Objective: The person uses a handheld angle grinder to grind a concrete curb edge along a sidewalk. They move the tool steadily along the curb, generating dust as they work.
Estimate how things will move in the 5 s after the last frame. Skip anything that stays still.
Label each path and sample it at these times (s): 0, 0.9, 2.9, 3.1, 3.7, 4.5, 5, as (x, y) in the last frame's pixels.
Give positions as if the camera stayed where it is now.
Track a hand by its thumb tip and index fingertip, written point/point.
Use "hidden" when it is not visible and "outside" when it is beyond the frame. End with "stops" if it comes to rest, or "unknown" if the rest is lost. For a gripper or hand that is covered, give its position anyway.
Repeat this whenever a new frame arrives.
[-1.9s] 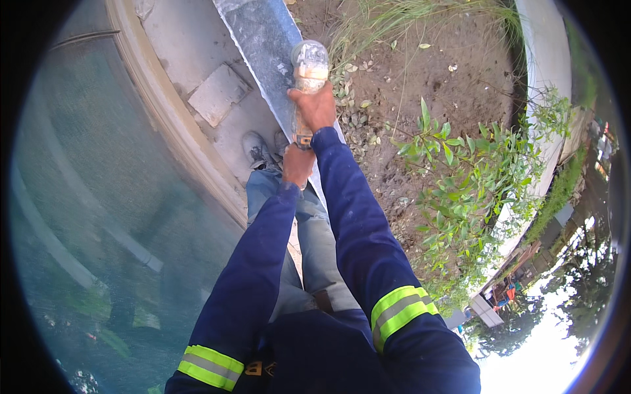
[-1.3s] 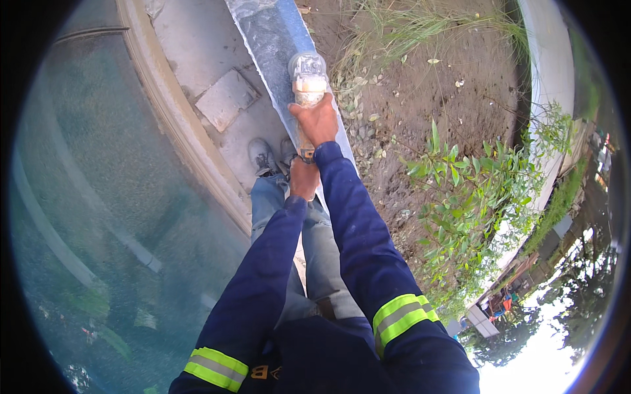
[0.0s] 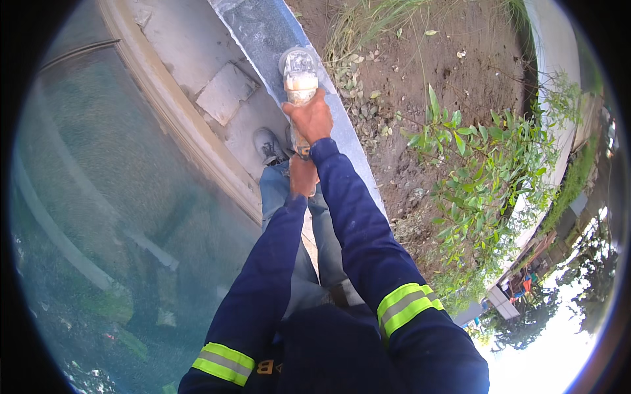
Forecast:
dusty angle grinder: (301, 96) (323, 95) (324, 113) (313, 115) (328, 121) (317, 135) (331, 133)
left hand: (316, 152)/(315, 159) (330, 153)/(325, 160) (330, 166)/(324, 172) (325, 170)/(319, 176) (326, 175)/(321, 181) (321, 186)/(315, 191) (320, 189)/(317, 187)
right hand: (285, 106)/(315, 96) (301, 102)/(332, 97) (304, 119)/(333, 112) (296, 124)/(325, 115) (307, 125)/(335, 121) (300, 141)/(327, 136) (313, 136)/(339, 134)

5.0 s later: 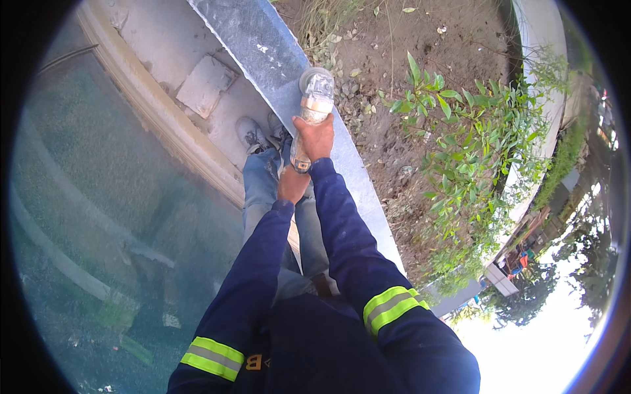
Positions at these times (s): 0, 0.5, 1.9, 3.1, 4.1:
dusty angle grinder: (313, 114) (287, 98) (282, 68) (279, 102) (316, 125)
left hand: (306, 172)/(303, 170) (295, 155)/(291, 158) (287, 129)/(281, 138) (300, 156)/(293, 158) (289, 227)/(255, 219)
right hand: (294, 118)/(321, 115) (270, 105)/(298, 100) (262, 74)/(294, 70) (260, 110)/(286, 101) (304, 137)/(325, 122)

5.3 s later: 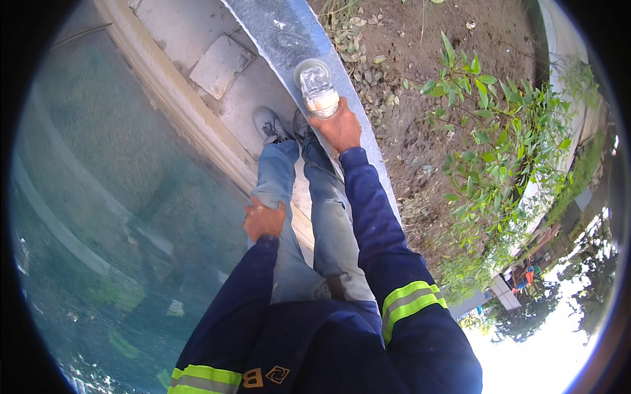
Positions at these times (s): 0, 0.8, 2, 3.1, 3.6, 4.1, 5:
dusty angle grinder: (324, 107) (345, 103) (345, 100) (342, 88) (349, 86) (358, 87) (347, 85)
right hand: (313, 119)/(337, 105) (327, 110)/(351, 99) (329, 107)/(354, 97) (326, 96)/(350, 86) (332, 93)/(355, 83) (339, 90)/(362, 82) (330, 90)/(353, 81)

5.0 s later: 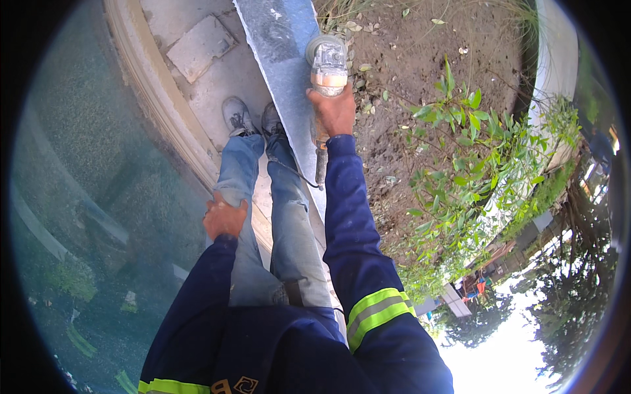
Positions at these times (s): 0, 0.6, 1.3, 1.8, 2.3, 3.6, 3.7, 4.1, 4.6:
dusty angle grinder: (328, 88) (325, 81) (306, 88) (316, 91) (314, 113) (307, 111) (314, 108) (292, 101) (302, 79)
right hand: (311, 91)/(334, 85) (307, 84)/(333, 78) (291, 98)/(318, 88) (298, 99)/(324, 93) (296, 118)/(322, 112) (290, 118)/(318, 108) (295, 114)/(322, 105) (275, 110)/(304, 97) (285, 87)/(310, 75)

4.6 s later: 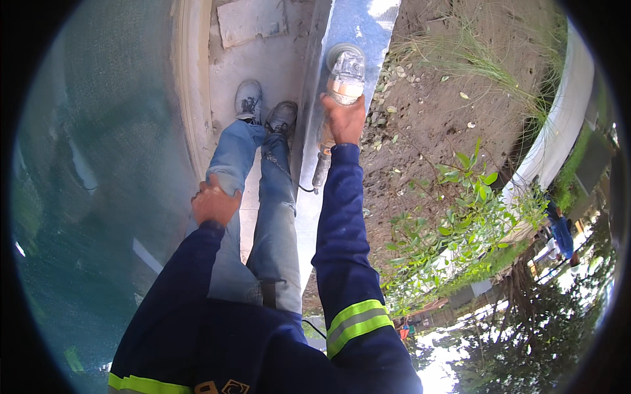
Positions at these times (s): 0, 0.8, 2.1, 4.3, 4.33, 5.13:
dusty angle grinder: (342, 97) (360, 91) (339, 85) (341, 98) (344, 100) (328, 128)
left hand: (234, 193)/(211, 180) (235, 193)/(211, 179) (235, 193)/(211, 179) (233, 191)/(206, 176) (232, 191)/(205, 176) (318, 181)/(302, 160)
right hand: (325, 97)/(348, 96) (340, 88)/(360, 86) (321, 89)/(344, 83) (324, 99)/(346, 102) (328, 99)/(349, 103) (316, 126)/(335, 132)

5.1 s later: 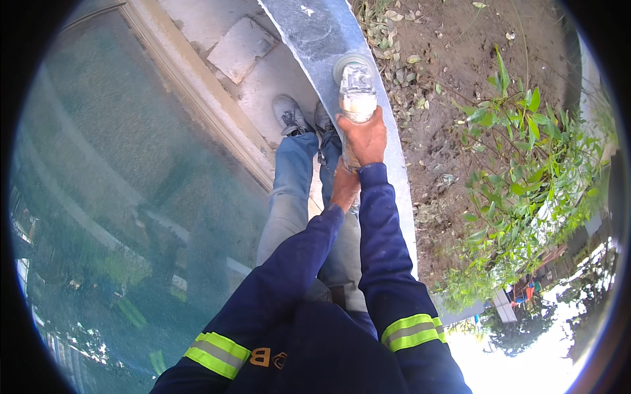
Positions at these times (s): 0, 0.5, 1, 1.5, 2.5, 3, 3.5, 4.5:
dusty angle grinder: (358, 111) (346, 102) (359, 100) (360, 94) (362, 87) (355, 90) (347, 87) (341, 84)
left hand: (372, 167)/(352, 151) (364, 159)/(348, 147) (372, 158)/(355, 142) (375, 153)/(358, 139) (374, 147)/(359, 132) (369, 150)/(352, 131) (360, 147)/(344, 129) (355, 142)/(340, 127)
right hand: (339, 117)/(366, 112) (329, 111)/(360, 105) (341, 105)/(369, 101) (344, 100)/(371, 95) (344, 92)/(371, 86) (335, 94)/(362, 87) (329, 91)/(357, 86) (323, 89)/(351, 85)

